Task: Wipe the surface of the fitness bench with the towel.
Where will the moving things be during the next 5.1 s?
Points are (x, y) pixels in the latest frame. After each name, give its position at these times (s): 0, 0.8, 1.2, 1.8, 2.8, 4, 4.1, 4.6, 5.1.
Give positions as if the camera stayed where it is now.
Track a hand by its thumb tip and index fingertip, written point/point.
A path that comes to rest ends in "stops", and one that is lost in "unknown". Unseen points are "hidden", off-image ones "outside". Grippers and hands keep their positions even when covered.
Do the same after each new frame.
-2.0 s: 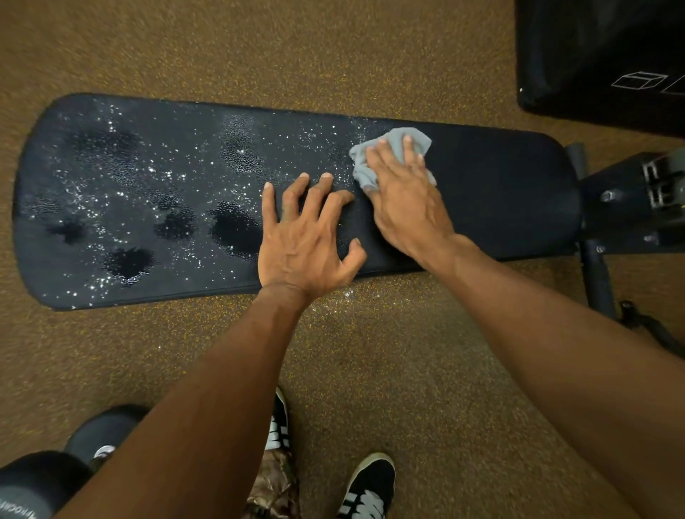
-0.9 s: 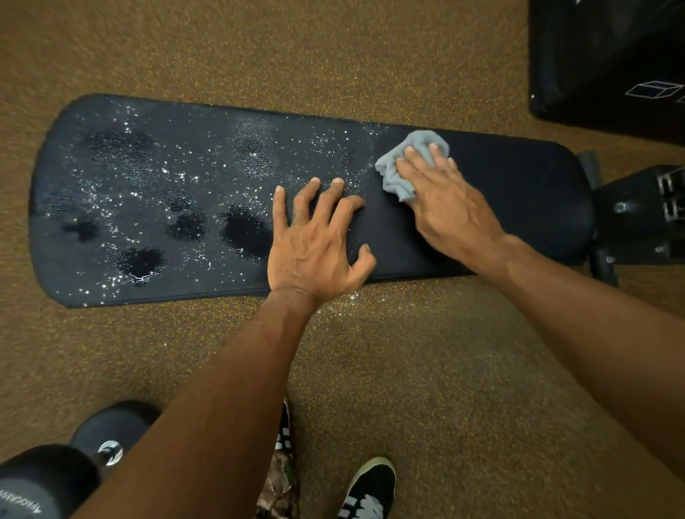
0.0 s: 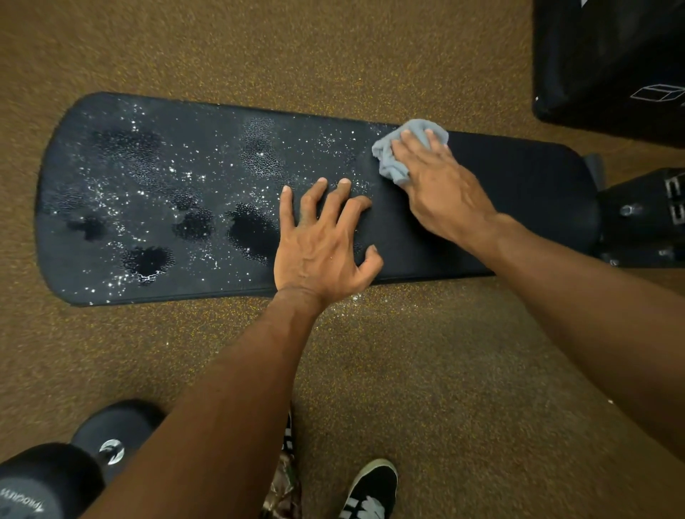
light blue-gray towel: (409, 151) (406, 145) (400, 137) (382, 130) (340, 122) (362, 161) (354, 175) (365, 196) (378, 197)
left hand: (371, 248)/(358, 205) (371, 247)/(358, 204) (371, 248)/(358, 204) (371, 250)/(356, 206) (327, 243)/(303, 208) (336, 256)/(312, 207) (336, 257)/(312, 206) (336, 257)/(312, 207) (329, 261)/(306, 210)
right hand: (403, 173)/(401, 137) (404, 172)/(399, 137) (397, 163)/(390, 129) (370, 150)/(370, 117) (332, 150)/(328, 120) (344, 192)/(346, 157) (345, 213)/(340, 175) (366, 230)/(356, 191) (372, 228)/(368, 189)

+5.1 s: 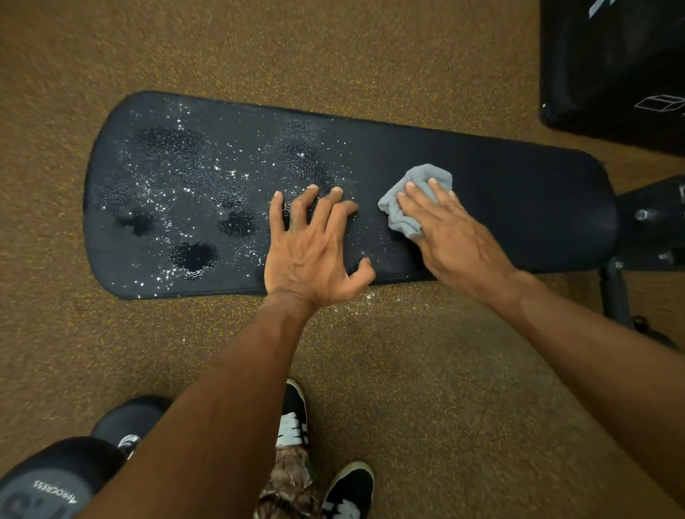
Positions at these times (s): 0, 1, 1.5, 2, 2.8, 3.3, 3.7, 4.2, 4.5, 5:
light blue-gray towel: (415, 198) (381, 221) (368, 248) (366, 273) (388, 282) (380, 276) (360, 264) (330, 249) (320, 253) (313, 243)
left hand: (367, 259)/(344, 210) (319, 235)/(309, 211) (312, 249)/(300, 216) (313, 249)/(300, 216) (307, 245)/(300, 217) (308, 245)/(300, 215) (289, 236)/(310, 197) (313, 207)/(322, 215) (306, 213)/(298, 207) (294, 195)/(294, 173)
right hand: (409, 228)/(404, 190) (365, 257)/(365, 213) (355, 289)/(352, 243) (366, 314)/(355, 268) (389, 323)/(378, 277) (382, 313)/(369, 268) (369, 248)/(348, 258) (362, 219)/(342, 216) (341, 232)/(330, 220) (351, 214)/(339, 212)

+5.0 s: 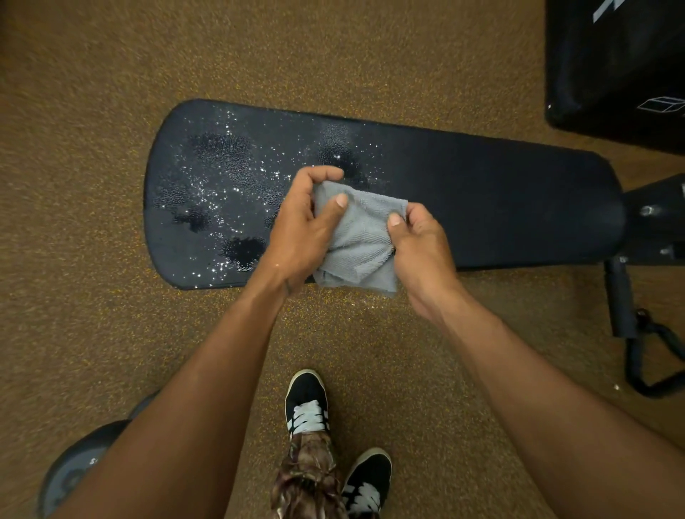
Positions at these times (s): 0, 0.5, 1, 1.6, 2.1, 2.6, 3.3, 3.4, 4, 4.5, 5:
light blue-gray towel: (358, 237) (370, 209) (361, 189) (351, 100) (364, 121) (353, 141) (358, 143) (368, 142) (372, 175) (359, 193) (352, 199)
left hand: (343, 194)/(344, 175) (370, 192)/(361, 181) (365, 218)/(375, 188) (345, 102)/(335, 101) (363, 133)/(367, 123) (367, 161)/(374, 149) (344, 156)/(363, 130) (364, 157)/(376, 136) (356, 192)/(368, 183) (346, 213)/(360, 201) (340, 222)/(356, 204)
right hand: (391, 211)/(379, 209) (386, 262)/(397, 241) (371, 316)/(384, 253) (364, 301)/(382, 244) (357, 294)/(371, 231) (359, 295)/(372, 231) (359, 297)/(371, 232) (359, 298)/(370, 233) (362, 299)/(372, 232) (364, 296)/(373, 232) (376, 303)/(385, 246)

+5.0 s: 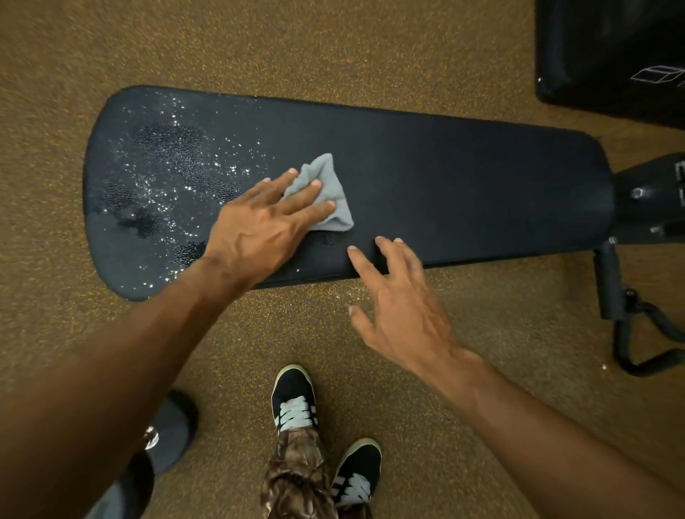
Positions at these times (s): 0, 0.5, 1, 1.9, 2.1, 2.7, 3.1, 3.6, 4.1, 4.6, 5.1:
light blue-gray towel: (319, 194) (307, 216) (309, 229) (328, 254) (325, 242) (330, 250) (310, 246) (286, 251) (289, 264) (287, 267) (282, 270)
left hand: (306, 220)/(324, 198) (297, 241)/(319, 212) (294, 251)/(318, 220) (317, 283)/(338, 248) (335, 277)/(348, 239) (344, 278)/(360, 244) (311, 276)/(328, 239) (290, 280)/(302, 245) (294, 292)/(294, 267) (241, 234)/(276, 226) (277, 250)/(304, 251)
right hand: (348, 307)/(356, 244) (340, 308)/(355, 241) (360, 298)/(369, 253) (375, 303)/(374, 273) (367, 307)/(369, 275) (364, 306)/(369, 277) (364, 307)/(368, 274) (373, 307)/(370, 276) (366, 309)/(369, 276) (296, 251)/(292, 242) (282, 237)/(280, 240)

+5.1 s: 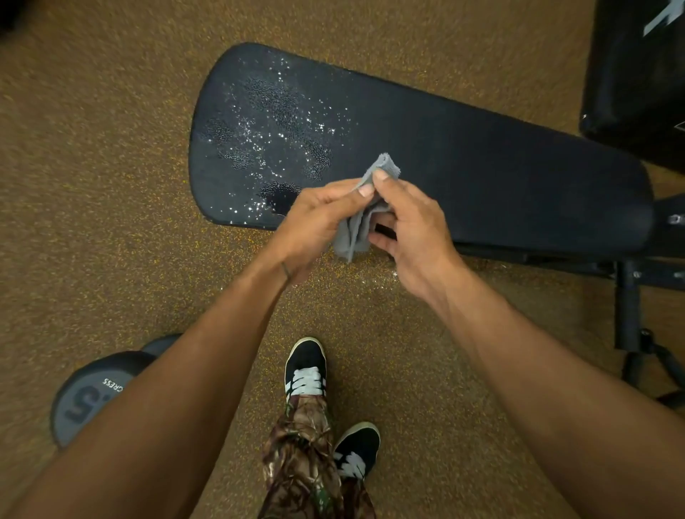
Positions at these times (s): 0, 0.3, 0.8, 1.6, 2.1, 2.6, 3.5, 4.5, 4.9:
light blue-gray towel: (363, 209) (355, 175) (353, 187) (366, 184) (373, 177) (348, 194) (331, 195) (321, 183) (327, 179)
left hand: (365, 188)/(384, 197) (321, 138)/(342, 147) (351, 133)/(371, 145) (263, 101)/(326, 146) (341, 163)/(329, 105) (321, 187)/(305, 163) (276, 163)/(285, 138) (264, 151)/(274, 133) (268, 155)/(276, 136)
right hand: (373, 177)/(364, 184) (390, 197)/(386, 183) (369, 203)/(367, 179) (401, 141)/(376, 141) (407, 153)/(404, 148) (368, 197)/(375, 192) (330, 219)/(306, 175) (300, 210)/(302, 163) (327, 197)/(308, 167)

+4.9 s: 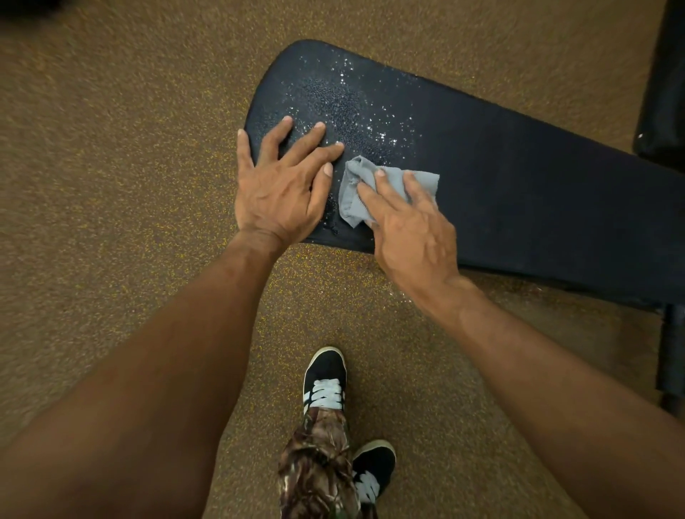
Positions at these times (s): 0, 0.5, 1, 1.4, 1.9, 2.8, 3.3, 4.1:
light blue-gray towel: (385, 195) (393, 196) (382, 210) (390, 193) (371, 175) (366, 145) (406, 137) (401, 109)
right hand: (383, 214)/(365, 180) (401, 216)/(376, 181) (391, 232)/(361, 207) (392, 217)/(367, 186) (380, 197)/(359, 168) (375, 165)/(357, 139) (428, 108)/(406, 104) (379, 140)/(383, 103)

